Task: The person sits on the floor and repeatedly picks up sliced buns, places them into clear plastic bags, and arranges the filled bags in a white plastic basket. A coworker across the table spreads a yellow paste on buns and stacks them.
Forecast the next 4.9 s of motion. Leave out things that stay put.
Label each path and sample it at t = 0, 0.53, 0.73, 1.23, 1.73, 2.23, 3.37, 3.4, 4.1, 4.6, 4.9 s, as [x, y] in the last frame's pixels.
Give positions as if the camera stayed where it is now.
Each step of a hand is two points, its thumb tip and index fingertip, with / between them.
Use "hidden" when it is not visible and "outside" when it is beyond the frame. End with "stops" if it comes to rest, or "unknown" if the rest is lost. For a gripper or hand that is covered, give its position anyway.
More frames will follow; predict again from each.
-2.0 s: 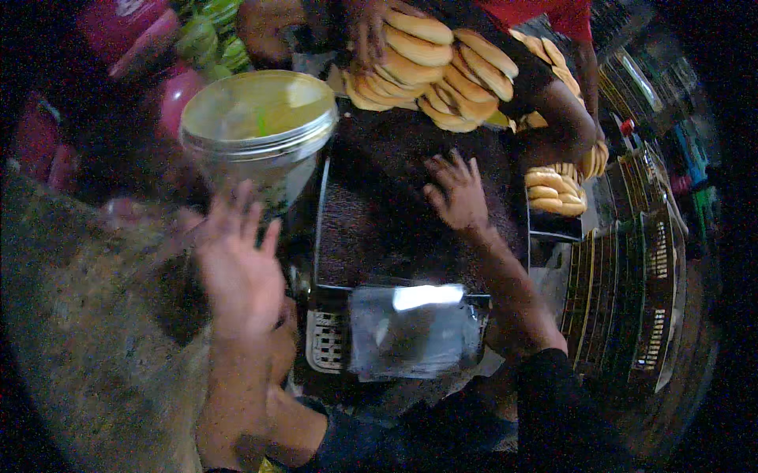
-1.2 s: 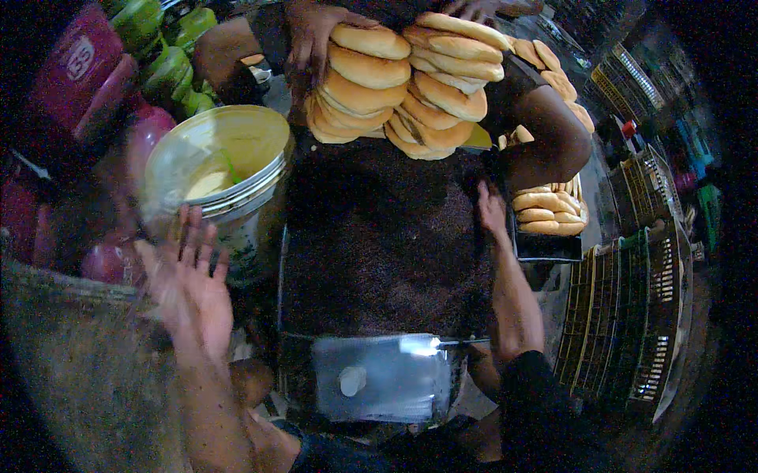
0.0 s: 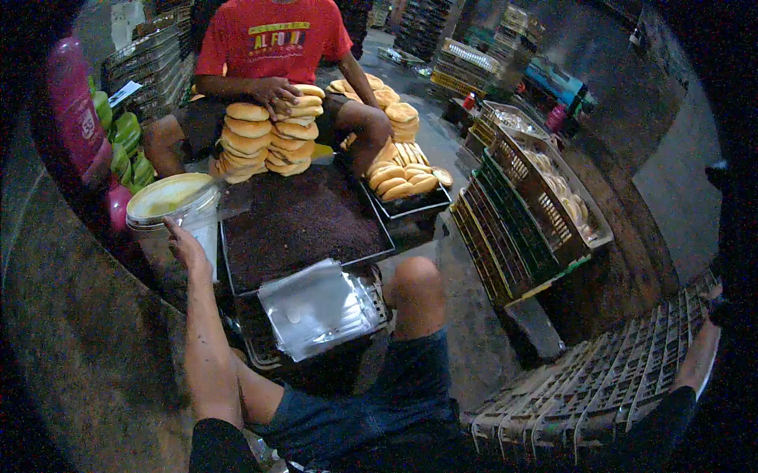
white plastic basket: [592, 372] [610, 386] [576, 192] [458, 281] [450, 282] [440, 261] stops
clear plastic bag: [207, 199] [204, 201] [194, 198] [176, 231] [264, 207] [179, 207] [171, 206] [171, 205] [146, 240] [153, 230] [166, 208]
left hand: [165, 216]/[173, 218] [172, 204]/[188, 196] [155, 207]/[175, 199] [157, 221]/[155, 214] [251, 197]/[250, 194] [148, 223]/[163, 220] [135, 226]/[143, 216] [135, 228]/[146, 217] [138, 232]/[159, 219] [143, 221]/[166, 213] [154, 224]/[166, 219]
right hand: [679, 259]/[687, 264] [674, 333]/[677, 340] [649, 267]/[651, 273] [451, 294]/[462, 287] [403, 302]/[412, 302] [321, 255]/[339, 256] [279, 271]/[263, 265] [278, 264]/[263, 256] [265, 205]/[282, 202] [310, 180]/[313, 176] [331, 186]/[329, 183]

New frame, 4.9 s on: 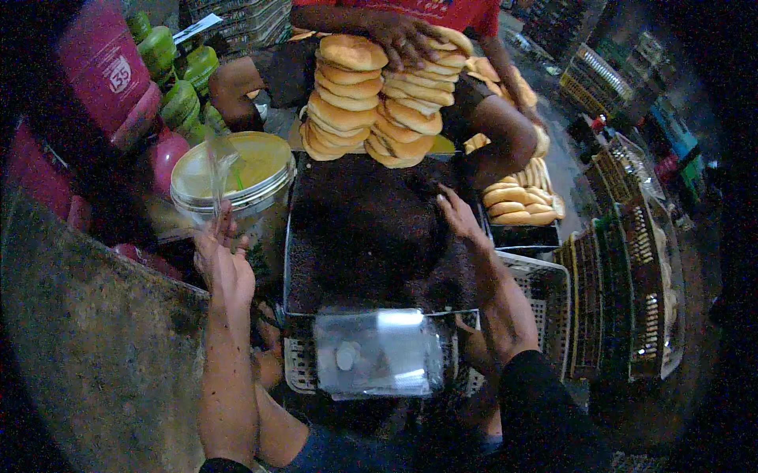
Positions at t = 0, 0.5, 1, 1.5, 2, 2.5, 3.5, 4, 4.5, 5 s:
white plastic basket: [533, 310] [533, 310] [533, 310] [533, 310] [533, 310] [533, 310] [533, 310] [533, 310] [536, 340] [521, 336]
clear plastic bag: [217, 195] [357, 376] [387, 419] [373, 414] [326, 301] [322, 202] [305, 214] [249, 232] [293, 275] [276, 267]
left hand: [197, 218]/[217, 207] [366, 371]/[371, 370] [392, 395]/[369, 395] [359, 394]/[358, 395] [292, 320]/[309, 315] [253, 200]/[268, 221] [240, 192]/[256, 202] [233, 215]/[230, 210] [276, 228]/[263, 223] [276, 215]/[268, 224]
right hand: [441, 197]/[439, 189] [429, 289]/[433, 266] [366, 309]/[367, 290] [429, 316]/[435, 302] [444, 314]/[457, 304] [459, 243]/[462, 237] [345, 372]/[352, 346] [473, 243]/[477, 228] [498, 268]/[494, 272] [499, 267]/[496, 273]

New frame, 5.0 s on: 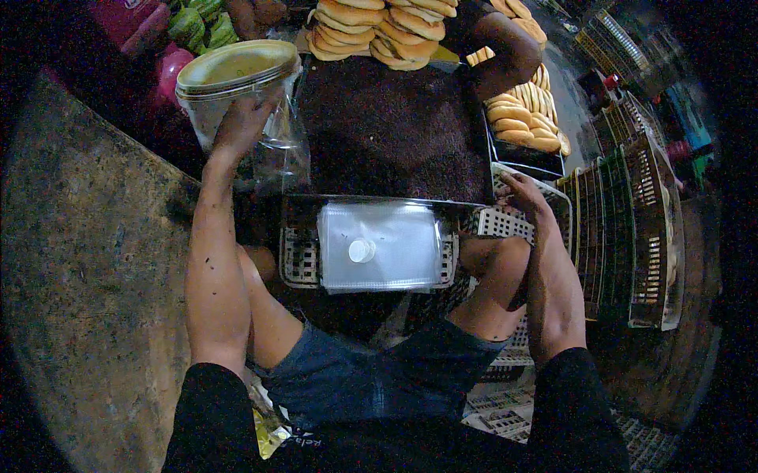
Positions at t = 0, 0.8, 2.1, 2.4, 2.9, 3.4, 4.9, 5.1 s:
white plastic basket: [523, 242] [536, 253] stops
clear plastic bag: [275, 148] hidden [352, 204] [370, 217] [370, 202] [385, 203] [199, 96] [212, 101]
left hand: [279, 93]/[270, 109] [268, 363]/[294, 355] [353, 185]/[336, 187] [385, 185]/[358, 193] [379, 199]/[351, 207] [378, 159]/[355, 174] [154, 98]/[157, 100] [159, 104]/[173, 100]
right hand: [501, 172]/[498, 180] [531, 160]/[533, 163] [485, 140]/[493, 138] [461, 175]/[479, 175] [431, 132]/[436, 126] [458, 163]/[464, 153] [384, 201]/[389, 177] [377, 176]/[396, 147]

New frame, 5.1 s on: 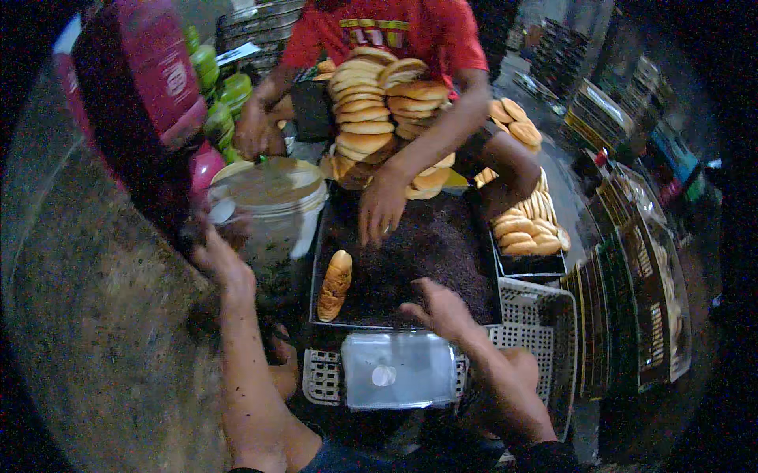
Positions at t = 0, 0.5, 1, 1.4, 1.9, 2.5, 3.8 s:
clear plastic bag: [249, 225] [278, 223] [340, 246] [329, 249] [330, 269] [360, 293] hidden
filled golden bun: [335, 284] [349, 275] [453, 308] [455, 326] [456, 335] [386, 301] hidden
left hand: [198, 215]/[211, 213] [203, 222]/[227, 209] [277, 231]/[294, 226] [265, 249]/[288, 236] [248, 280]/[282, 257] [358, 322]/[369, 305] [349, 320]/[361, 322]
right hand: [399, 309]/[415, 280] [366, 292]/[376, 270] [502, 312]/[493, 279] [511, 325]/[500, 291] [506, 336]/[493, 300] [461, 333]/[479, 311] [445, 332]/[434, 340]

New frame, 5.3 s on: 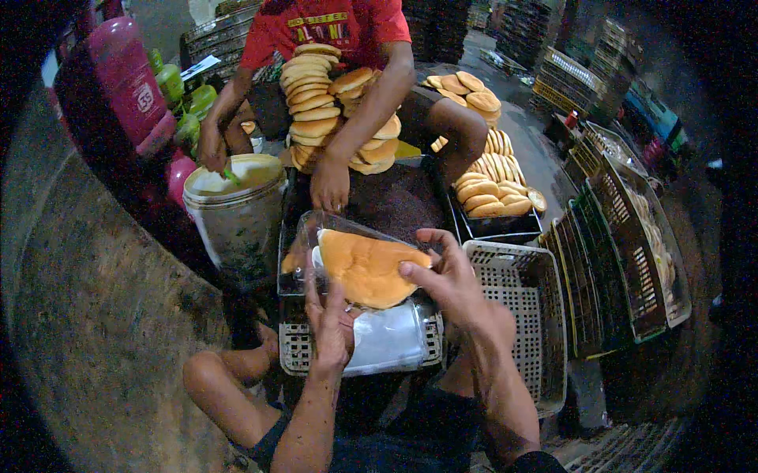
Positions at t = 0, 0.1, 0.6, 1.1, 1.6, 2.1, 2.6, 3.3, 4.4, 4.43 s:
clear plastic bag: [349, 254] [346, 262] [371, 262] [494, 283] [484, 280] stops
filled golden bun: [370, 267] [365, 266] [380, 256] [495, 283] [484, 280] stops
clear plastic bag: hidden hidden hidden hidden [368, 327] [390, 317] [250, 263] [368, 245] [488, 278] [490, 277]
filled golden bun: hidden hidden hidden hidden hidden [358, 200] [332, 242] [377, 241] [491, 274] [492, 274]
left hand: [321, 280]/[318, 262] [325, 285]/[322, 261] [334, 284]/[368, 267] [437, 314]/[407, 319] [389, 343]/[369, 350] [328, 291]/[342, 297] [227, 281]/[239, 277] [336, 254]/[341, 235] [380, 352]/[351, 362] [379, 351]/[352, 363]
right hand: [405, 264]/[423, 239] [398, 274]/[419, 247] [408, 291]/[412, 264] [498, 285]/[510, 275] [469, 250]/[466, 229] [439, 314]/[431, 321] [320, 268]/[353, 253] [421, 245]/[422, 224] [476, 282]/[500, 270] [477, 271]/[501, 264]

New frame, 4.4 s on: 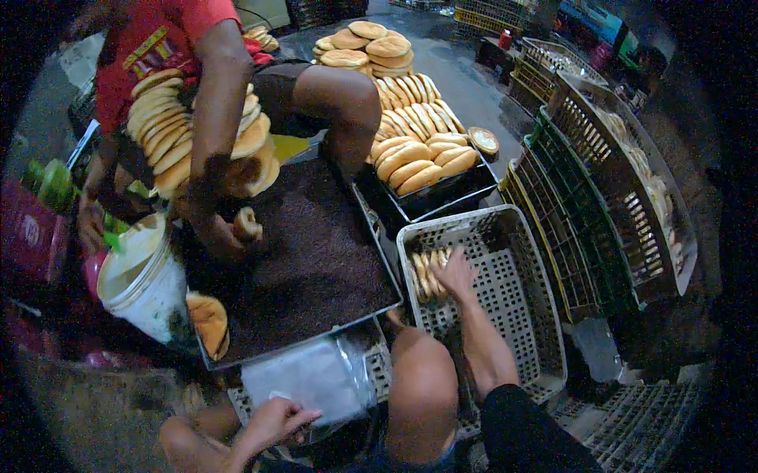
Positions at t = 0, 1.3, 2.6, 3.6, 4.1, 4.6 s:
clear plastic bag: [306, 384] [238, 290] [469, 259] stops
filled golden bun: [246, 225] [314, 328] [469, 259] stops
clear plastic bag: hidden hidden [307, 382] [242, 343] [181, 353] [241, 330]
filled golden bun: hidden hidden [227, 295] [227, 295] [250, 287] [246, 350]
left hand: [318, 411]/[300, 422] [152, 333]/[180, 343] [340, 397]/[320, 397] [187, 349]/[214, 339] [165, 383]/[176, 360] [196, 373]/[197, 338]
right hand: [423, 266]/[453, 245] [351, 305]/[344, 256] [410, 318]/[398, 284] [274, 352]/[273, 353] [267, 304]/[281, 289] [279, 358]/[280, 316]

